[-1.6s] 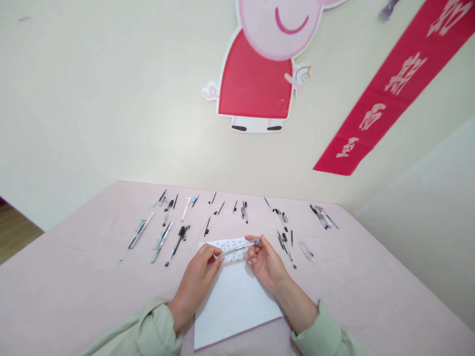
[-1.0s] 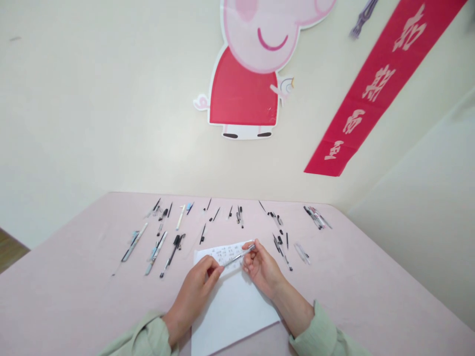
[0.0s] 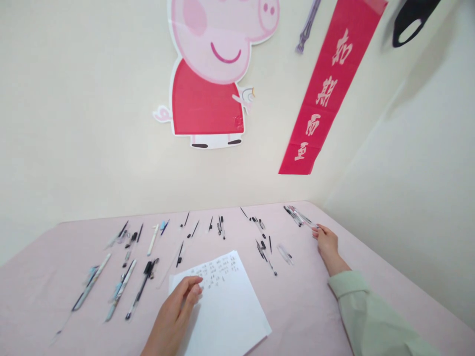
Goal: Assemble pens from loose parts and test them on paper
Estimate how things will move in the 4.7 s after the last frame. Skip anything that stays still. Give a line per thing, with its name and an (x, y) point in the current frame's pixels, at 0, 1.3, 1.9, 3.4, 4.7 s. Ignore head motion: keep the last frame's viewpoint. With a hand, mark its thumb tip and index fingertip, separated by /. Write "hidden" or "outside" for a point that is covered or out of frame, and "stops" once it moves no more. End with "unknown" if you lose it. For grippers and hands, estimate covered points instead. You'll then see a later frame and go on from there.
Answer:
clear capped pen: (307, 222) (290, 219) stops
black ink refill: hidden hidden hidden (220, 226) (172, 262)
left hand: (200, 285)/(201, 284) (207, 297)/(209, 307) (206, 298)/(209, 307) (206, 298)/(209, 307) (175, 270)/(183, 281)
right hand: (317, 227)/(315, 225) (289, 218)/(286, 217) (225, 235)/(226, 233) (228, 237)/(229, 237) (196, 281)/(198, 283)

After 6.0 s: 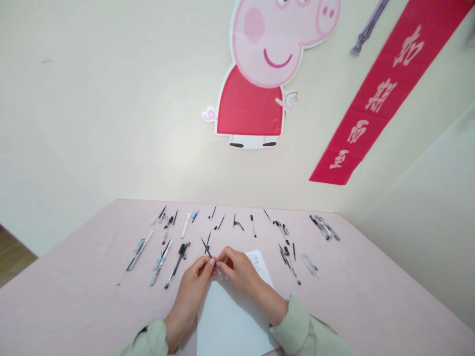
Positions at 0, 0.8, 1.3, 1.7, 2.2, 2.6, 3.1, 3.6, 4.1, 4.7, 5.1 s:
black ink refill: (207, 248) (227, 250) (234, 265) (234, 264) (231, 267) (231, 268) (230, 270) (225, 267) (224, 265) (219, 260) (219, 260)
clear pen barrel with black grip: (253, 225) (253, 225) (253, 225) (253, 225) (253, 225) (253, 225) (253, 225) (253, 226) (256, 230) (265, 281) (264, 280)
left hand: (218, 260)/(218, 268) (217, 265)/(215, 261) (216, 265)/(213, 262) (217, 265)/(214, 261) (219, 266)/(214, 260) (220, 265)/(215, 261) (223, 265)/(226, 264) (221, 261)/(223, 265) (219, 260)/(220, 262) (213, 258)/(215, 258) (214, 258)/(215, 258)
right hand: (219, 265)/(218, 266) (241, 260)/(238, 262) (250, 268)/(249, 271) (251, 268)/(248, 270) (246, 272)/(245, 276) (244, 271)/(244, 277) (238, 276)/(239, 281) (256, 236)/(257, 234) (262, 237)/(262, 242) (273, 284)/(277, 291) (273, 283)/(276, 290)

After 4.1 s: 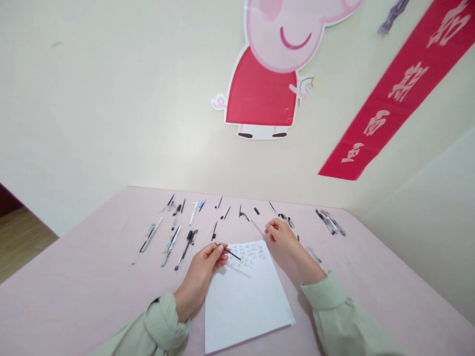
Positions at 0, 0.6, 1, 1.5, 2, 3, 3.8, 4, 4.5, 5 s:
black ink refill: (229, 252) (226, 248) (226, 248) (228, 250) (233, 251) (236, 255) (236, 255) (236, 255) (237, 257) (236, 259)
clear pen barrel with black grip: (262, 221) (270, 268) (269, 267) (252, 264) (245, 259) (244, 259) (242, 259) (242, 258) (242, 260) (240, 262)
right hand: (267, 228)/(267, 232) (277, 272)/(281, 278) (277, 271)/(280, 277) (262, 274)/(262, 272) (252, 265)/(253, 263) (254, 261)/(250, 268) (252, 263)/(252, 273) (251, 265)/(250, 267) (249, 269)/(251, 271) (250, 269)/(251, 277)

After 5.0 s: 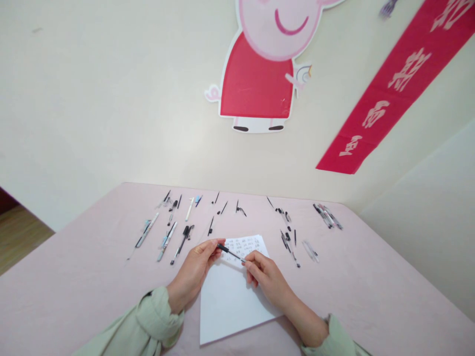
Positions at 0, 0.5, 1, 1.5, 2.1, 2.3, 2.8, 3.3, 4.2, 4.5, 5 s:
clear pen barrel with black grip: (235, 255) (233, 255) (229, 259) (229, 258) (221, 275) (226, 268) (223, 268) (222, 266) (254, 233) (247, 235) (243, 233)
clear pen cap with black clip: (242, 211) (242, 211) (241, 210) (245, 212) (238, 235) (236, 242) (226, 242) (222, 243) (215, 244) (221, 247) (223, 248)
left hand: (220, 240)/(224, 242) (226, 245)/(229, 247) (225, 243)/(229, 248) (224, 242)/(229, 248) (230, 249)/(235, 256) (227, 245)/(231, 254) (223, 243)/(229, 252) (221, 242)/(227, 248) (225, 248)/(223, 244) (231, 248)/(229, 259) (228, 247)/(225, 260)
right hand: (246, 262)/(247, 271) (247, 253)/(246, 262) (245, 214)/(243, 211) (247, 214)/(246, 213) (239, 225)/(242, 232) (235, 229)/(239, 236) (230, 240)/(223, 244) (225, 257)/(211, 239) (238, 231)/(238, 239) (230, 238)/(232, 246) (233, 237)/(232, 241)

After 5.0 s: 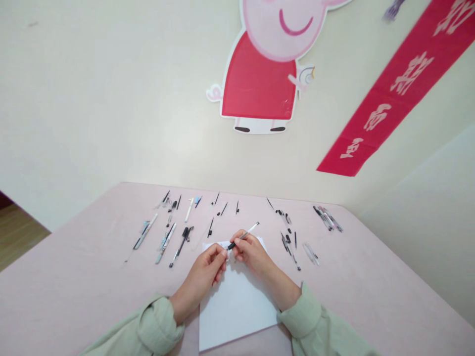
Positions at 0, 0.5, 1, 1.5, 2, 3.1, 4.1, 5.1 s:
clear pen barrel with black grip: (244, 235) (253, 231) (246, 246) (244, 247) (244, 245) stops
clear pen cap with black clip: (224, 251) (214, 253) hidden hidden hidden hidden hidden hidden
left hand: (229, 250)/(226, 263) (226, 247)/(221, 258) (236, 292)/(242, 298) (227, 282)/(230, 266) stops
right hand: (234, 239)/(233, 243) (243, 230)/(241, 231) (231, 242)/(229, 240) (229, 247)/(231, 250) (228, 247)/(231, 251) (230, 248)/(231, 252) stops

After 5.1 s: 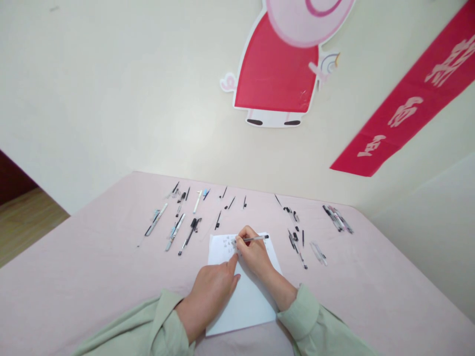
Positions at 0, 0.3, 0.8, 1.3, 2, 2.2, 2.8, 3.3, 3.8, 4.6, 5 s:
clear pen barrel with black grip: (254, 238) (253, 239) (253, 239) (254, 238) (254, 238) (254, 238) (256, 237) (263, 233) (258, 234) stops
clear pen cap with black clip: hidden hidden hidden hidden hidden hidden hidden (223, 251) (221, 242) (223, 238) (228, 238)
left hand: (233, 276)/(236, 257) (233, 275)/(236, 256) (234, 275)/(235, 258) (233, 275)/(236, 257) (234, 275)/(236, 258) (234, 275)/(235, 259) (234, 274)/(236, 258) (225, 251)/(232, 244) (223, 246)/(228, 236) (224, 240)/(224, 240) (227, 241)/(225, 240)
right hand: (240, 240)/(240, 244) (239, 241)/(240, 244) (240, 241)/(240, 244) (240, 240)/(240, 243) (240, 240)/(240, 243) (240, 240)/(241, 244) (242, 240)/(243, 245) (248, 225)/(248, 232) (246, 228)/(239, 230) (250, 225)/(248, 232) (250, 225)/(250, 233)

